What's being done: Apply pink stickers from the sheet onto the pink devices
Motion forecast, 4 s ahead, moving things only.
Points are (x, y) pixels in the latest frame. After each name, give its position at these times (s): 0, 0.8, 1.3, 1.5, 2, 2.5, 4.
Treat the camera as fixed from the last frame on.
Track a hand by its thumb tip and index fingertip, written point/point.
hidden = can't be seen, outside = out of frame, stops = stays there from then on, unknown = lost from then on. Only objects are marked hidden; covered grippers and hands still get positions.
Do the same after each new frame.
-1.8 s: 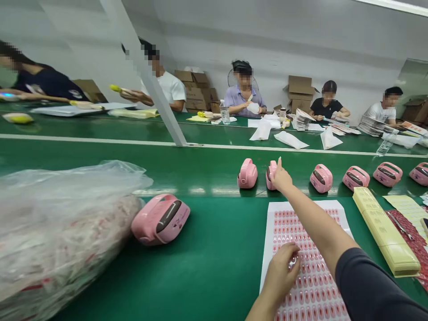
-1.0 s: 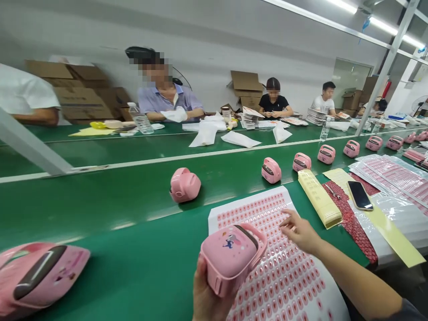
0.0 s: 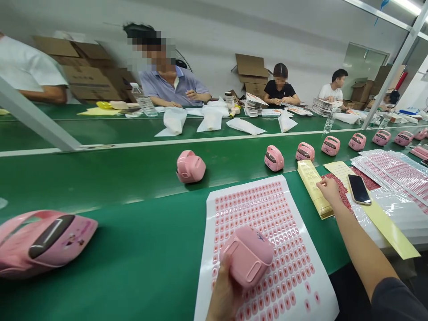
pink device with handle: (247, 256) (253, 255) (259, 254) (260, 254) (263, 250) (264, 251) (250, 264)
left hand: (232, 248)/(240, 237) (238, 250)/(242, 238) (245, 247)/(243, 232) (247, 246)/(244, 231) (252, 242)/(247, 229) (253, 244)/(248, 230) (233, 262)/(250, 235)
right hand: (317, 185)/(318, 188) (317, 186)/(319, 189) (318, 187)/(320, 189) (317, 185)/(320, 189) (269, 245)/(276, 247) (271, 241)/(275, 245) (266, 255)/(280, 232)

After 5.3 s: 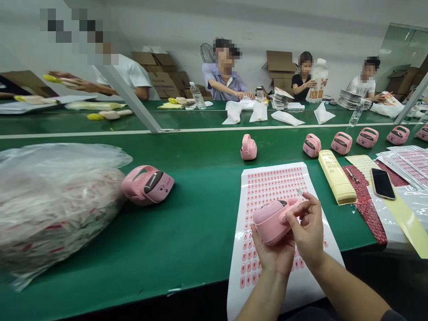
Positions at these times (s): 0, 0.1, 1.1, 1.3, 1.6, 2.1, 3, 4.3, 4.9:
pink device with handle: (274, 221) (274, 222) (275, 221) (276, 221) (276, 222) (275, 224) (254, 228) (281, 240) (280, 239)
left hand: (262, 220)/(276, 205) (263, 220)/(276, 205) (262, 221)/(278, 205) (261, 221)/(278, 205) (265, 221)/(281, 204) (265, 222)/(278, 208) (239, 242)/(238, 217) (282, 263)/(272, 235) (286, 260)/(273, 231)
right hand: (290, 211)/(302, 195) (290, 211)/(302, 197) (291, 211)/(304, 199) (292, 211)/(303, 201) (292, 218)/(303, 206) (287, 213)/(299, 187) (307, 245)/(310, 223) (284, 229)/(282, 207) (289, 237)/(286, 209)

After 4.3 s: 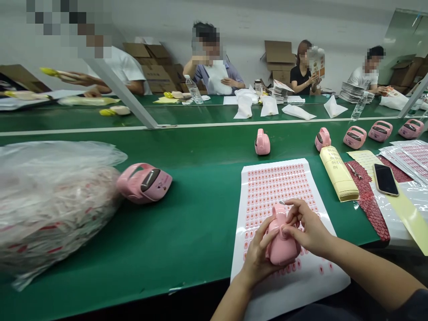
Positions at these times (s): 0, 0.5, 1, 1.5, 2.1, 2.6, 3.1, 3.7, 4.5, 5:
pink device with handle: (282, 237) (281, 236) (282, 239) (281, 202) (296, 140) (303, 139) stops
pink device with handle: (262, 143) (262, 143) (262, 143) (262, 143) (262, 143) (263, 140) (261, 182) (266, 188) (266, 191) (270, 214)
left hand: (284, 261)/(273, 234) (288, 258)/(274, 231) (286, 257)/(269, 227) (273, 219)/(260, 187) (281, 203)/(285, 192) (282, 202)/(285, 195) (249, 189)/(259, 177) (254, 182)/(258, 176) (252, 180)/(258, 175) (262, 202)/(257, 194)
right hand: (285, 228)/(283, 205) (290, 236)/(287, 208) (270, 227)/(269, 196) (289, 179)/(287, 177) (297, 135)/(306, 125) (262, 140)/(273, 128) (278, 168)/(284, 162) (335, 162)/(335, 165) (336, 167)/(335, 168) (336, 167)/(335, 169)

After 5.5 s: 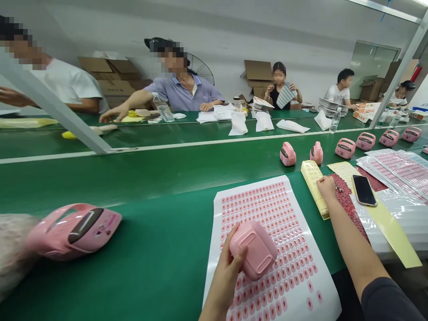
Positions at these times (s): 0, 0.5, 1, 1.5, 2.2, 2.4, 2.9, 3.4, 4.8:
pink device with handle: (253, 250) (250, 249) (251, 250) (254, 247) (258, 244) (259, 244) (254, 245) (236, 255) (226, 239)
left hand: (243, 239)/(238, 225) (241, 238)/(236, 226) (243, 237)/(236, 225) (245, 234)/(242, 224) (246, 235)/(243, 223) (247, 234)/(244, 222) (240, 234)/(241, 223) (215, 255)/(222, 237) (203, 237)/(214, 226)
right hand: (320, 182)/(318, 183) (319, 181)/(318, 183) (318, 182)/(317, 183) (313, 182)/(313, 187) (261, 237)/(266, 241) (262, 237)/(267, 240) (274, 251)/(271, 249) (292, 306)/(281, 292) (290, 308)/(274, 297)

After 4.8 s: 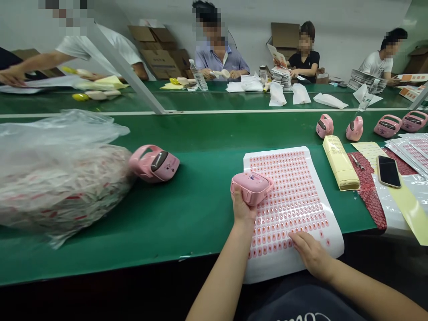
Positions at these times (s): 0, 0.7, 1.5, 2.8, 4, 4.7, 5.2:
pink device with handle: (251, 188) (265, 197) (271, 199) (258, 208) (280, 220) stops
left hand: (235, 181)/(243, 177) (250, 196)/(260, 184) (261, 197)/(270, 184) (236, 207)/(251, 194) (287, 244)/(272, 212) (286, 244)/(273, 214) (284, 245)/(278, 210)
right hand: (299, 247)/(289, 235) (281, 196)/(296, 177) (288, 194)/(300, 180) (293, 244)/(291, 224) (280, 209)/(281, 179) (290, 219)/(286, 209) (292, 200)/(292, 183)

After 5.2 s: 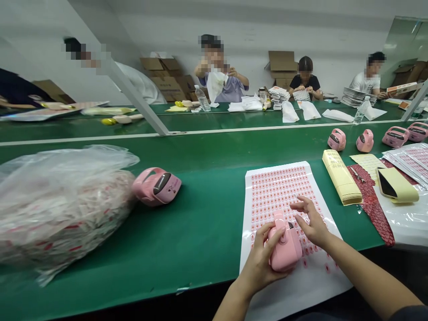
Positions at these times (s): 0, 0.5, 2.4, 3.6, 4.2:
pink device with handle: (284, 243) (280, 234) (286, 135) stops
left hand: (291, 268)/(284, 229) (284, 262)/(278, 228) (289, 201)/(289, 192) (286, 195)/(286, 196) (286, 194)/(287, 196)
right hand: (296, 217)/(296, 199) (286, 214)/(287, 199) (342, 158)/(343, 158) (334, 181)/(338, 165) (340, 169)/(345, 161)

